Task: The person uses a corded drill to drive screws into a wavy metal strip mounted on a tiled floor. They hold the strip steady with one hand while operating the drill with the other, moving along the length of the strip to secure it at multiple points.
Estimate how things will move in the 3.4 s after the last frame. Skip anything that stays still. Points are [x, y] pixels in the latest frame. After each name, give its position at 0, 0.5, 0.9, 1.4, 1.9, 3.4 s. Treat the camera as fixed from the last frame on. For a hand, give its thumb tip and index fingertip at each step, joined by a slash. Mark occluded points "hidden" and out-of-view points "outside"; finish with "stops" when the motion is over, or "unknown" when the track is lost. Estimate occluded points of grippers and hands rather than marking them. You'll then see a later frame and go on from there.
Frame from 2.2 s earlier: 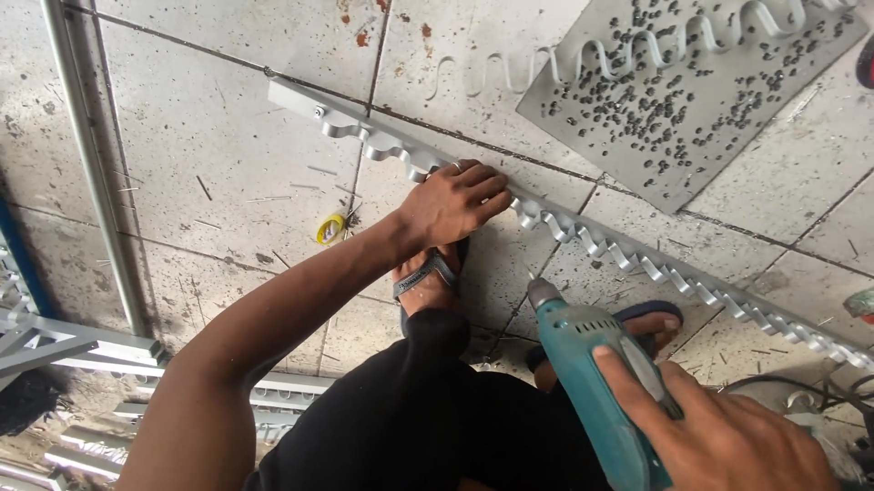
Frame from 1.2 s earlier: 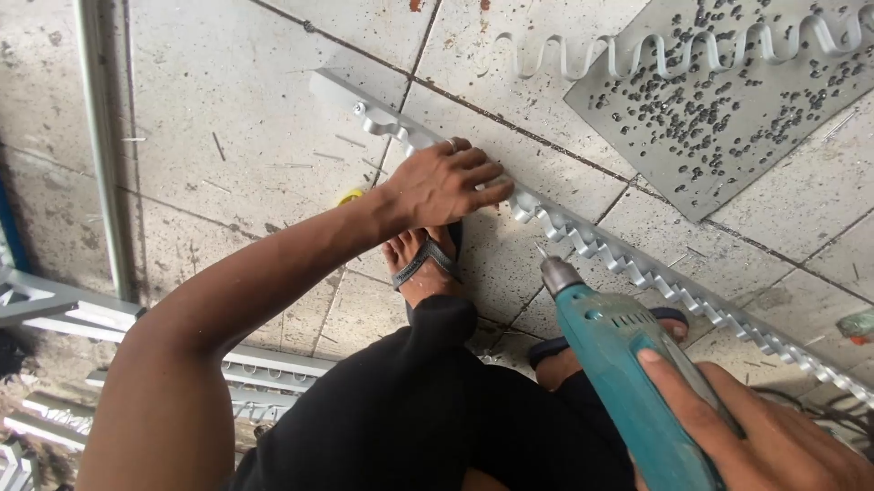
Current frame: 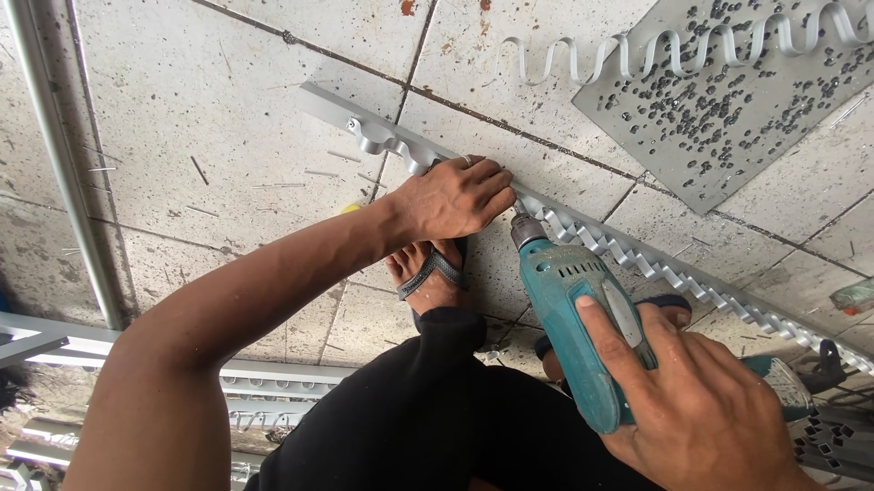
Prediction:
aluminium bar with wavy metal strip: [587, 232] [583, 228] [581, 228] [570, 223] [572, 219] [637, 245]
teal corded drill with white-stained handle: [580, 321] [584, 320] [580, 316] [561, 313] [555, 311] [571, 308]
left hand: [499, 197]/[496, 192] [501, 196]/[497, 191] [500, 194]/[496, 190] [499, 195]/[498, 190] [496, 196]/[499, 188] [496, 191]/[508, 175]
right hand: [626, 408]/[593, 302] [624, 403]/[593, 300] [610, 398]/[591, 296] [594, 386]/[560, 290] [586, 351]/[552, 284] [602, 353]/[571, 282]

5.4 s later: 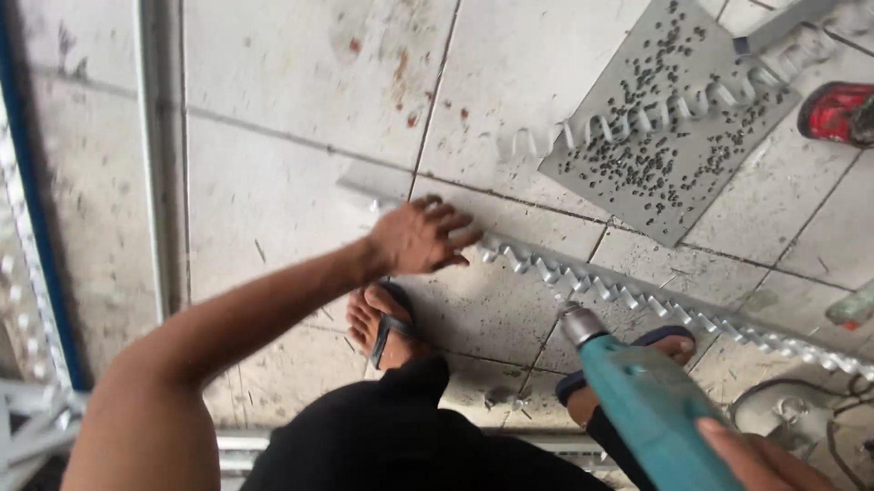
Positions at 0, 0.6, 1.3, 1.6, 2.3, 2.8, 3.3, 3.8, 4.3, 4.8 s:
aluminium bar with wavy metal strip: [601, 282] [561, 260] [555, 259] [565, 264] [561, 260] [560, 262] [560, 261] [558, 268] [546, 268] [526, 262]
teal corded drill with white-stained handle: hidden [550, 365] [536, 340] [531, 340] [507, 329] [506, 328] [501, 328] [501, 321] [554, 406] [499, 365]
left hand: [462, 264]/[471, 229] [459, 229]/[457, 230] [459, 232]/[457, 234] [461, 231]/[458, 233] [463, 232]/[457, 234] [463, 231]/[456, 234] [460, 230]/[457, 233] [461, 230]/[457, 230] [445, 230]/[441, 230] [423, 224]/[429, 219]

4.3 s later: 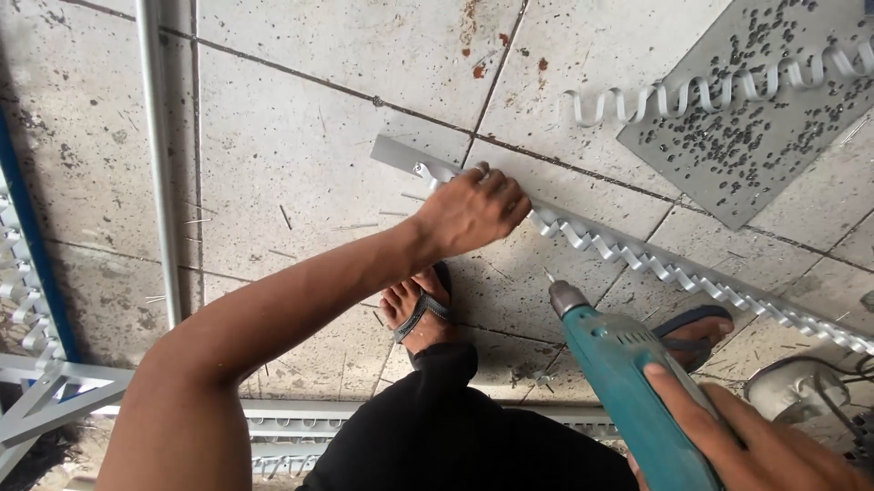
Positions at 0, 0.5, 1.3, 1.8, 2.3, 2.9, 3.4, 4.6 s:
aluminium bar with wavy metal strip: [621, 248] [609, 242] [594, 222] [597, 222] [592, 220] [605, 222] stops
teal corded drill with white-stained handle: [635, 393] [594, 353] [573, 303] [573, 304] [575, 302] [548, 300] [551, 297] [558, 299]
left hand: [506, 200]/[503, 200] [486, 193]/[495, 188] stops
right hand: [655, 483]/[657, 373] [606, 424]/[623, 325] [591, 381]/[599, 277] [592, 380]/[600, 275] [593, 382]/[600, 274] [590, 365]/[563, 265] [576, 345]/[554, 260] [590, 357]/[572, 263]

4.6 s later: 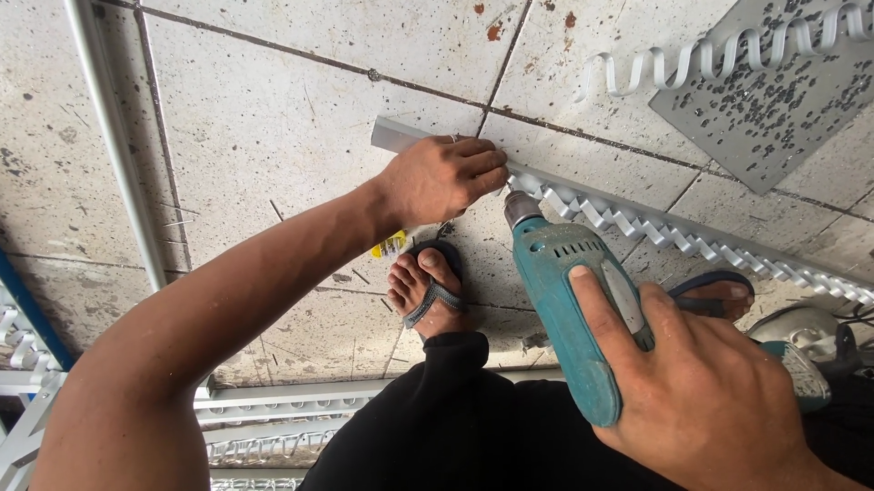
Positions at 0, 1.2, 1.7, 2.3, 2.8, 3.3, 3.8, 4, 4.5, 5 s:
aluminium bar with wavy metal strip: [625, 217] [627, 224] [607, 228] [609, 223] stops
teal corded drill with white-stained handle: [576, 308] [580, 311] [610, 355] [572, 338] [560, 320] [555, 316] [533, 308] [535, 308] [532, 303] [532, 300]
left hand: [488, 179]/[498, 170] [487, 180]/[488, 177] [450, 183]/[451, 165] [457, 178]/[465, 169] [455, 175]/[461, 167] [455, 175]/[459, 169] [452, 172]/[448, 169] stops
right hand: [611, 369]/[593, 271] [621, 388]/[614, 279] [639, 459]/[634, 334] [605, 424]/[595, 311] [590, 409]/[583, 302] [589, 393]/[577, 287] [589, 412]/[532, 287] [589, 399]/[536, 283] [590, 409]/[532, 277] [587, 395]/[536, 269]

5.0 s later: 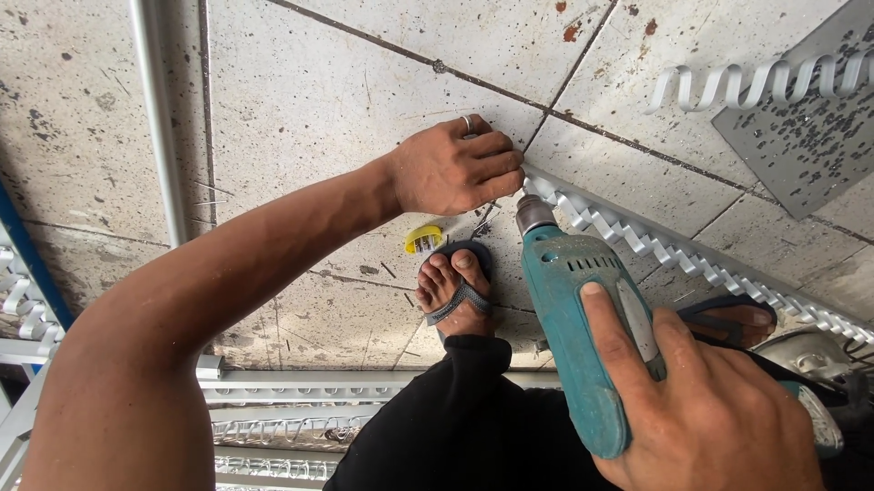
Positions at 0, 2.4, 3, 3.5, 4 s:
aluminium bar with wavy metal strip: [649, 240] outside stops
teal corded drill with white-stained handle: [584, 322] outside [766, 457] [759, 458] [759, 458]
right hand: [629, 424]/[597, 292] outside [718, 419]/[741, 453] [664, 478]/[667, 475] [642, 486]/[640, 484]

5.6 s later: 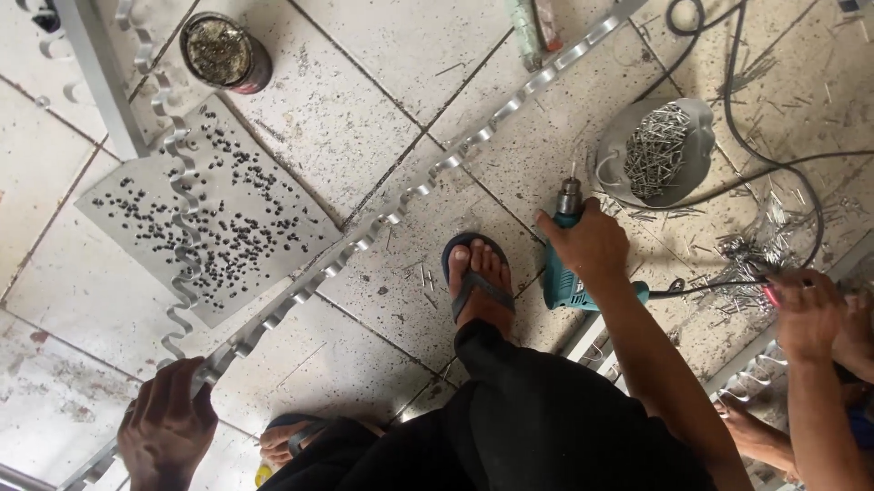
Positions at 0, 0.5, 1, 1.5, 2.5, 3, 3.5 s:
aluminium bar with wavy metal strip: [253, 334] [245, 312] [253, 287] [204, 180] outside outside outside
teal corded drill: [568, 262] [583, 243] [595, 228] [601, 216] [568, 215] [580, 216] [592, 237]
left hand: [192, 376]/[198, 364] [159, 366]/[169, 345] [176, 343]/[169, 336] [168, 212]/[162, 206] outside outside outside
right hand: [539, 216]/[574, 227] [545, 278]/[606, 231] [556, 251]/[618, 220] [565, 241]/[622, 200] [552, 248]/[597, 195] [564, 248]/[611, 198] [573, 263]/[621, 220]

